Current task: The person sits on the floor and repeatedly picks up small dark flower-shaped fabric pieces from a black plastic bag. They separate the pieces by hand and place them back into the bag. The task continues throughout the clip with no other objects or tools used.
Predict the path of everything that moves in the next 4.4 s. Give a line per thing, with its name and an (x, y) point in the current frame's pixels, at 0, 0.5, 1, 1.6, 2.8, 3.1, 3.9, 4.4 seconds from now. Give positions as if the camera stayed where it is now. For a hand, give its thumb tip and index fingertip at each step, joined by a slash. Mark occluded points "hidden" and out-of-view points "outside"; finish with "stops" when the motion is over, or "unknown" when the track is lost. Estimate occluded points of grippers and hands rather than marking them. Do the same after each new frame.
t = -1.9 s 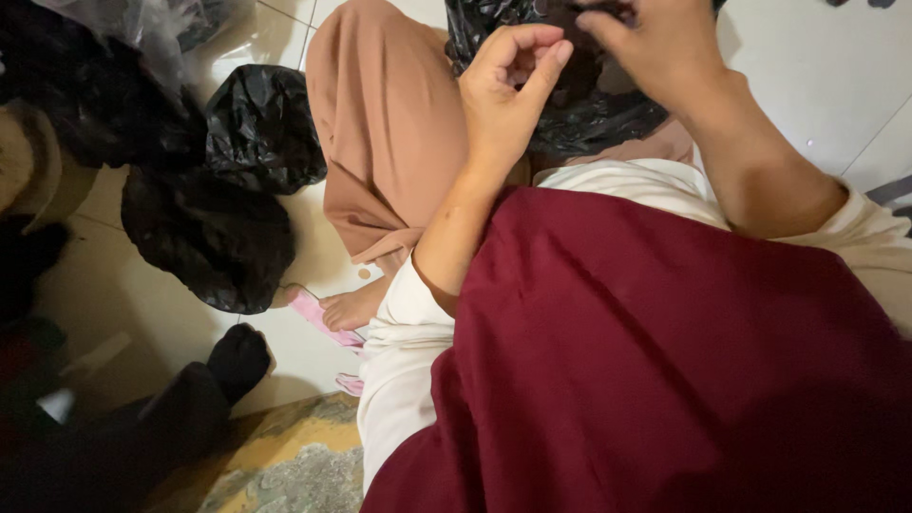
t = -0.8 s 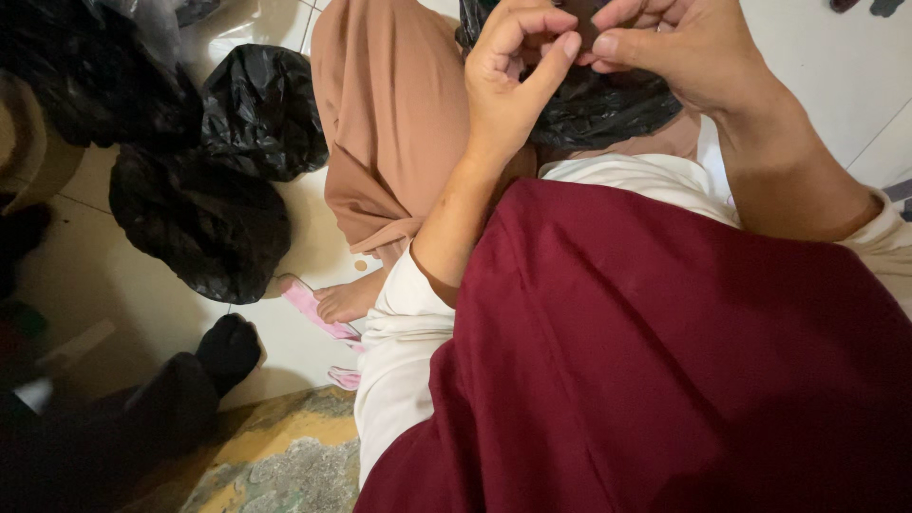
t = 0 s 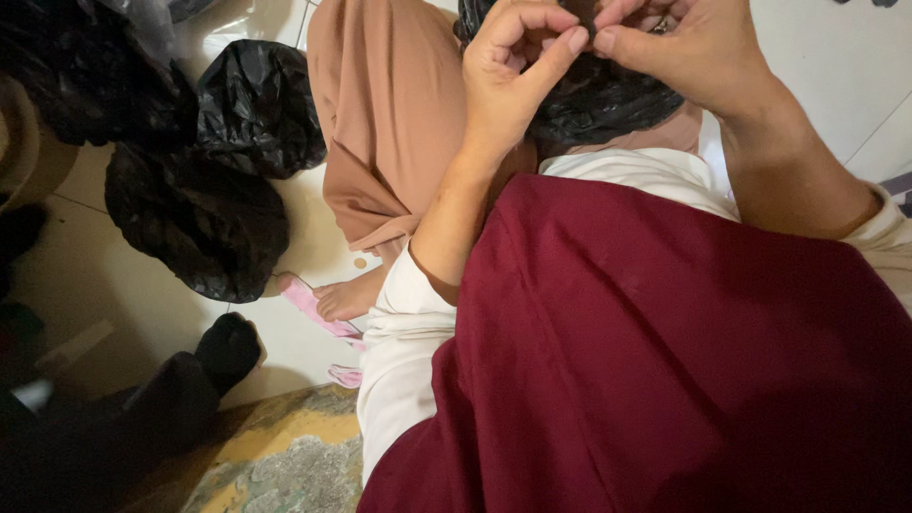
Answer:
dark flower-shaped fabric piece: (589, 24) (586, 28) (585, 29) (587, 29) (574, 32) (581, 25) (574, 16) (565, 12)
left hand: (577, 38)/(567, 28) (579, 40)/(570, 35) (576, 37)/(570, 32) (581, 41)/(575, 29) (559, 20)/(572, 20) (571, 35)/(569, 22) (555, 21)/(560, 8) (558, 16)/(559, 3)
right hand: (600, 39)/(605, 26) (600, 40)/(606, 33) (605, 42)/(608, 36) (597, 37)/(600, 34) (590, 32)/(593, 32) (595, 35)/(598, 37) (594, 14)/(593, 15) (580, 15)/(583, 21)

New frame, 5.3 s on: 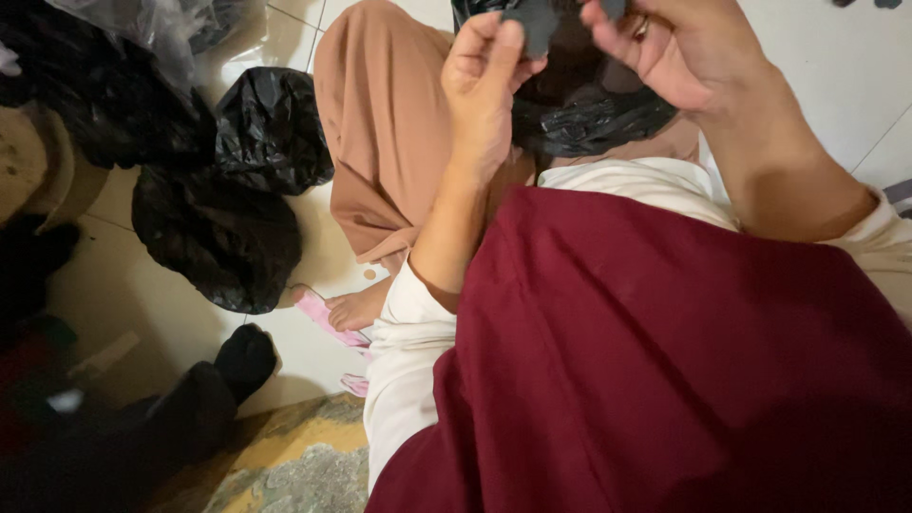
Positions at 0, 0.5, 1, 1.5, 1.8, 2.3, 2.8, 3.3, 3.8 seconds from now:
left hand: (515, 23)/(522, 15) (567, 68)/(559, 25) (549, 55)/(546, 26) (562, 30)/(557, 11) (567, 33)/(555, 26) (567, 46)/(565, 41) (564, 47)/(565, 40) (569, 49)/(565, 42) (560, 52)/(555, 49)

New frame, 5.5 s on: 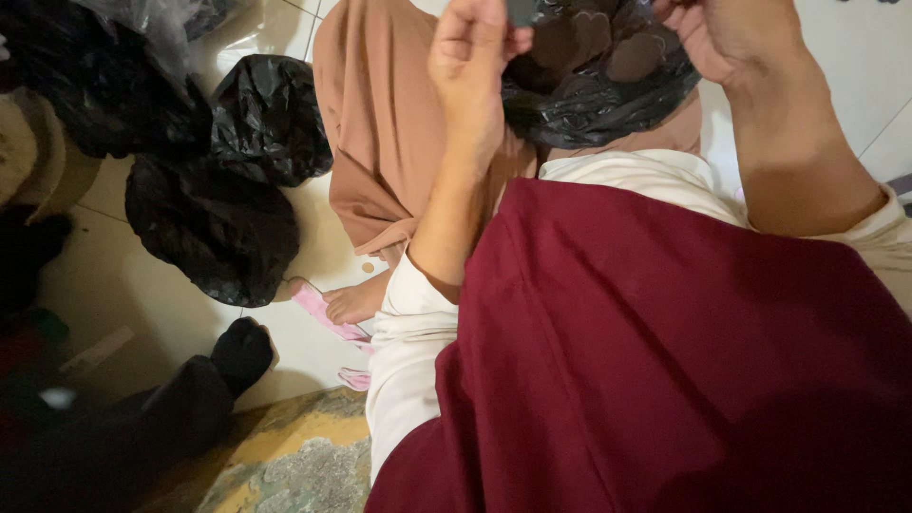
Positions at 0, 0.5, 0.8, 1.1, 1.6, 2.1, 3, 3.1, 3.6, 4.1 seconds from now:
dark flower-shaped fabric piece: hidden (578, 41) (574, 44) (570, 41) (575, 27) outside (564, 5) (562, 6) (563, 26) (561, 11)
left hand: outside/(503, 4) (558, 29)/outside (544, 30)/(537, 7) (545, 38)/(536, 9) (557, 31)/(558, 27) (558, 38)/(554, 27) (562, 40)/(553, 40) (560, 42)/(550, 41) (550, 37)/(549, 37) (566, 34)/(559, 28)

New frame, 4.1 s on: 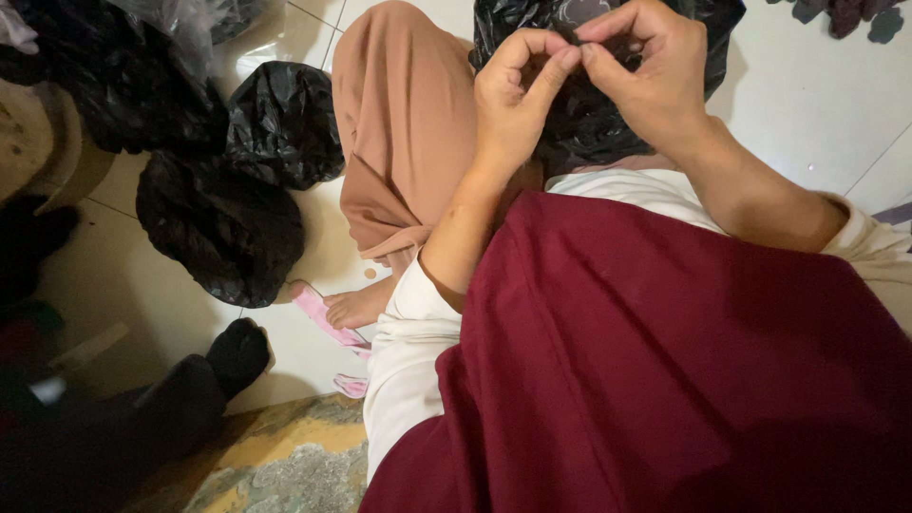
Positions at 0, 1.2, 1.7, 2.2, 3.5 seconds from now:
left hand: (574, 56)/(567, 51) (569, 75)/(564, 20) (584, 67)/(561, 17) (594, 74)/(570, 15) (574, 64)/(566, 59)

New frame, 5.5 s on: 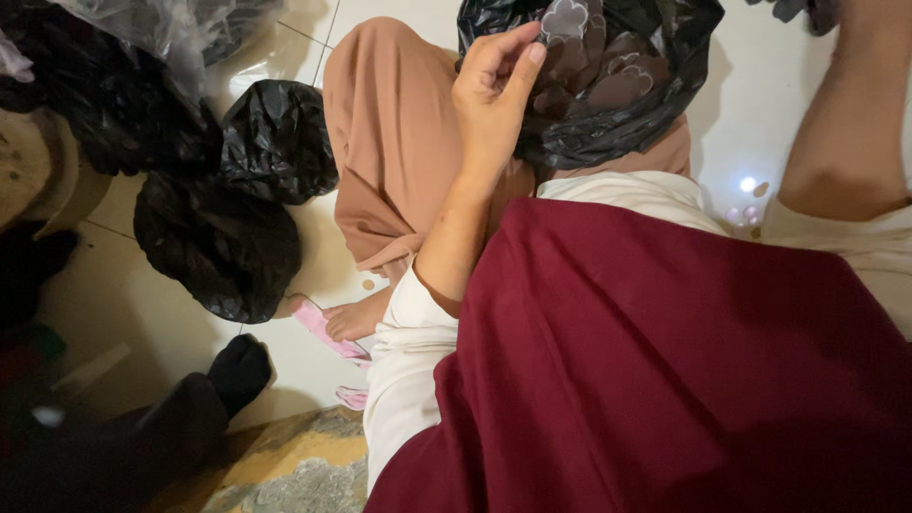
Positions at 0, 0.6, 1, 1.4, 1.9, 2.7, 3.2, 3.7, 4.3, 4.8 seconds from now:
dark flower-shaped fabric piece: (563, 23) (555, 30) (568, 35) (612, 72) (629, 94) (638, 123) (622, 114) (577, 97) (552, 83) (547, 74)
left hand: (543, 40)/(538, 12) (533, 48)/(530, 22) (551, 65)/(548, 54) (565, 111)/(570, 112) (581, 129)/(573, 125) (593, 127)/(580, 123) (576, 119)/(564, 115) (566, 110)/(567, 116) (544, 86)/(543, 86) (535, 84)/(537, 79)

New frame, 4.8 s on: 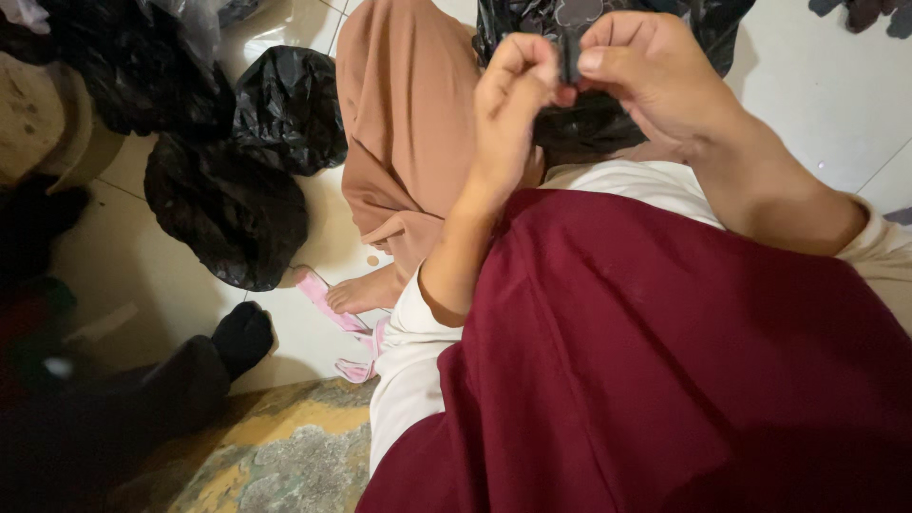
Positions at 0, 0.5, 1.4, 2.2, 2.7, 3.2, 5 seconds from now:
black plastic bag of fabric pieces: (598, 68) (598, 68) (598, 68) (621, 70) (626, 71) (610, 71) (609, 83)
dark flower-shaped fabric piece: (567, 57) (570, 38) hidden hidden hidden hidden hidden
left hand: (554, 67)/(556, 61) (527, 47)/(531, 46) (646, 354)/(696, 312) unknown
right hand: (588, 58)/(580, 58) (621, 25)/(605, 26) (679, 54)/(680, 50) unknown

